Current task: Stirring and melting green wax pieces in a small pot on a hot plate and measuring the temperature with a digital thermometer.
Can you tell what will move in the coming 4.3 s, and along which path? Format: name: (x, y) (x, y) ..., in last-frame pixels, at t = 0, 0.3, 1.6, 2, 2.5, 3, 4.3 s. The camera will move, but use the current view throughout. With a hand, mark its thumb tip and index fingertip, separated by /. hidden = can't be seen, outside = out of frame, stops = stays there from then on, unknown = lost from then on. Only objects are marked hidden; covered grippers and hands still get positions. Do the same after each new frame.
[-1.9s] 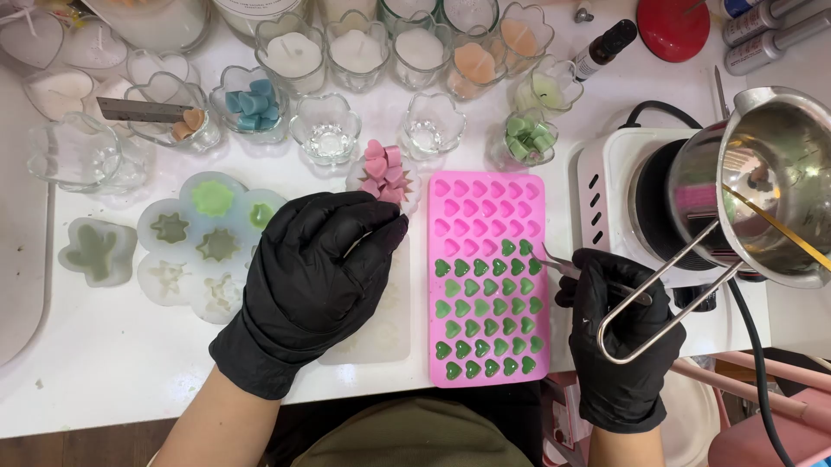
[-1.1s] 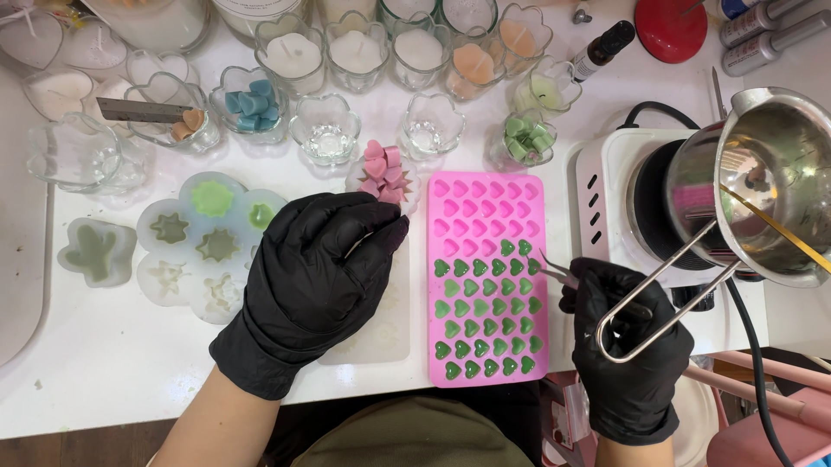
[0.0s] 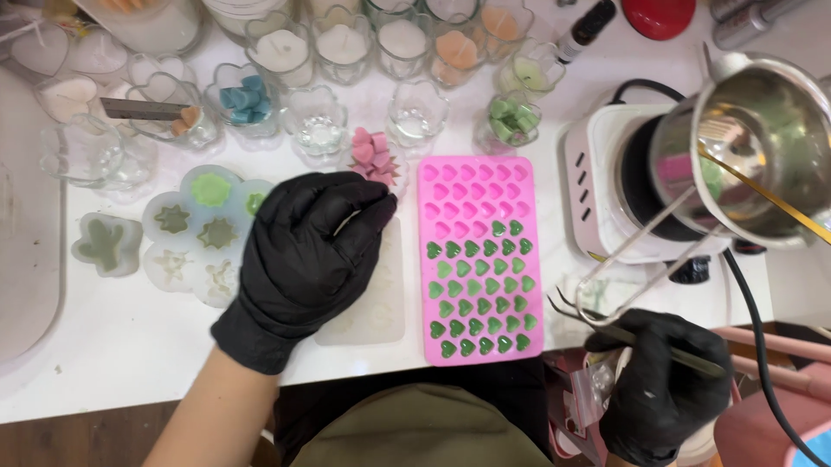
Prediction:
curved metal tweezers: (630, 337) (704, 382) (676, 396) (701, 375) (660, 360) hidden hidden
green-stained white tissue: (604, 296) (604, 296) (652, 329) (650, 327) (653, 336) (636, 311) (617, 309)
long gold spoon: (776, 201) (776, 201) (776, 201) (776, 201) (776, 201) (776, 201) outside
left hand: (371, 216)/(388, 201) (477, 318)/(496, 283) (658, 352)/(642, 301) (647, 333)/(636, 294) (668, 369)/(681, 322) (643, 338)/(639, 284) (304, 287)/(305, 242)
right hand: (648, 330)/(649, 340) (739, 394)/(722, 405) (648, 381)/(679, 370) (687, 379)/(717, 373) (684, 365)/(665, 347) (795, 368)/(791, 351) outside

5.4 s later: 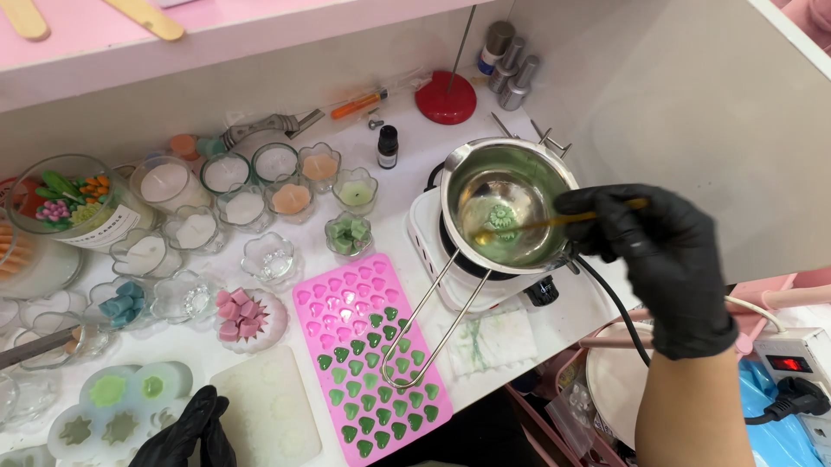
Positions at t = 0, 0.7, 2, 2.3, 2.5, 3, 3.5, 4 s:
long gold spoon: (558, 221) (570, 211) (545, 183) (545, 183) (545, 183) (545, 183) (545, 183) (549, 213)
left hand: (207, 432)/(213, 398) (225, 430)/(223, 404) (213, 431)/(201, 416) (214, 434)/(202, 415) (202, 437)/(190, 420) (210, 429)/(201, 402) (195, 435)/(185, 404) (191, 439)/(190, 409)
right hand: (604, 204)/(589, 198) (625, 184)/(613, 174) (680, 274)/(674, 261) (654, 259)/(648, 246) unknown

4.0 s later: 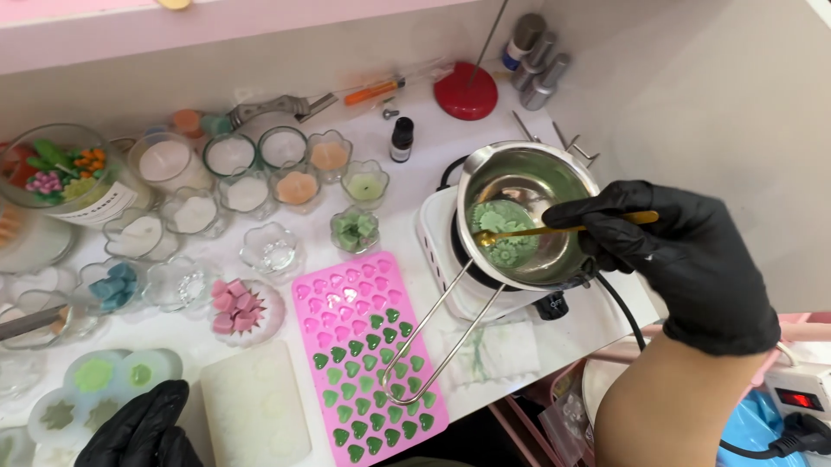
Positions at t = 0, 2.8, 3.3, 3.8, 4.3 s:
right hand: (610, 226)/(596, 207) (550, 315)/(562, 301) (549, 310)/(557, 300) (544, 314)/(564, 302) (659, 195)/(648, 189)

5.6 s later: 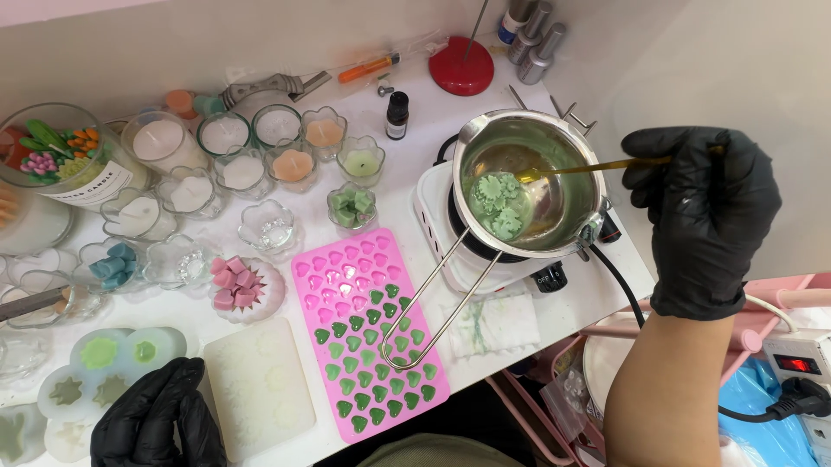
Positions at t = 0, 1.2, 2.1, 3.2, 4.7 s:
long gold spoon: (610, 166) (597, 196) (579, 187) (601, 206) (561, 195)
left hand: (194, 394)/(193, 375) (193, 397)/(190, 369) (195, 396)/(195, 367) (197, 390)/(198, 364) (220, 365)/(216, 340)
right hand: (689, 145)/(672, 160) (659, 164)/(631, 177) (628, 171)/(625, 185) (685, 162)/(673, 172) (582, 190)/(587, 173)

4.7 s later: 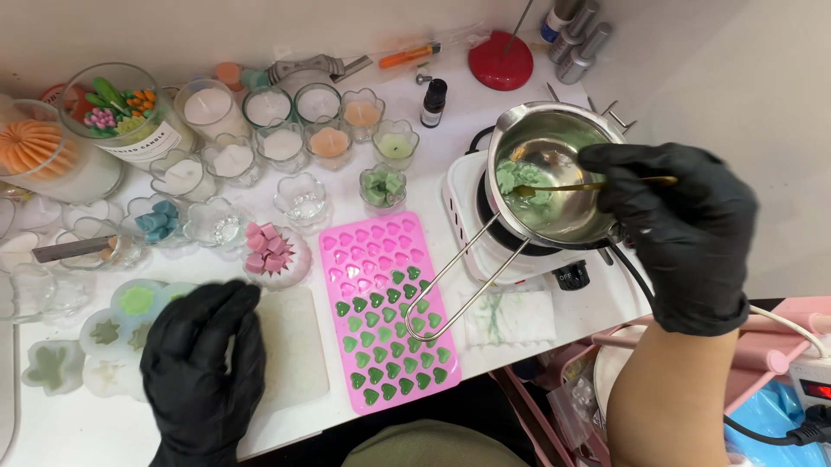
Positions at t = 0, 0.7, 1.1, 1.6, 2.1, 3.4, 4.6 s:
long gold spoon: (591, 187) (659, 197) (671, 205) (653, 233) (691, 231) (690, 265) (691, 265)
steel melting pot with wire handle: (558, 175) (563, 192) (565, 190) (569, 201) (561, 200) (537, 181) (552, 196)
left hand: (250, 315)/(249, 290) (527, 294)/(530, 301) (532, 314)/(517, 313) (539, 322)/(517, 315) (533, 318)/(515, 315) (526, 295)/(535, 308) (533, 318)/(517, 310)
right hand: (615, 178)/(621, 161) (707, 188)/(690, 187) (742, 207)/(720, 199) (723, 219)/(689, 220) (764, 244)/(750, 240) (782, 310)/(748, 295) (753, 273)/(739, 269)

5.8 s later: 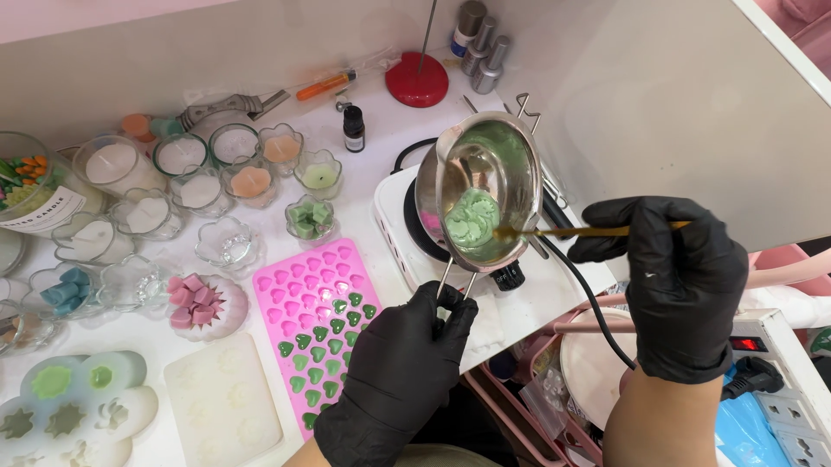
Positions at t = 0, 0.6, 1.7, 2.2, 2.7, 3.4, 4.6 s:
long gold spoon: (591, 232) (598, 220) (617, 223) (629, 221) (613, 233) (622, 226) (591, 262)
steel melting pot with wire handle: (483, 192) (483, 191) (479, 189) (466, 179) stops
left hand: (470, 313)/(458, 305) (470, 312)/(458, 304) (468, 310)/(464, 304) (452, 289)/(469, 302) (452, 289)/(468, 303) (451, 289)/(469, 300) (460, 298)/(473, 300)
right hand: (642, 216)/(635, 216) (637, 208)/(635, 205) (694, 200)/(664, 199) (679, 241)/(676, 236) (678, 244)/(657, 246) (683, 249)/(668, 243) (654, 267)/(646, 267)

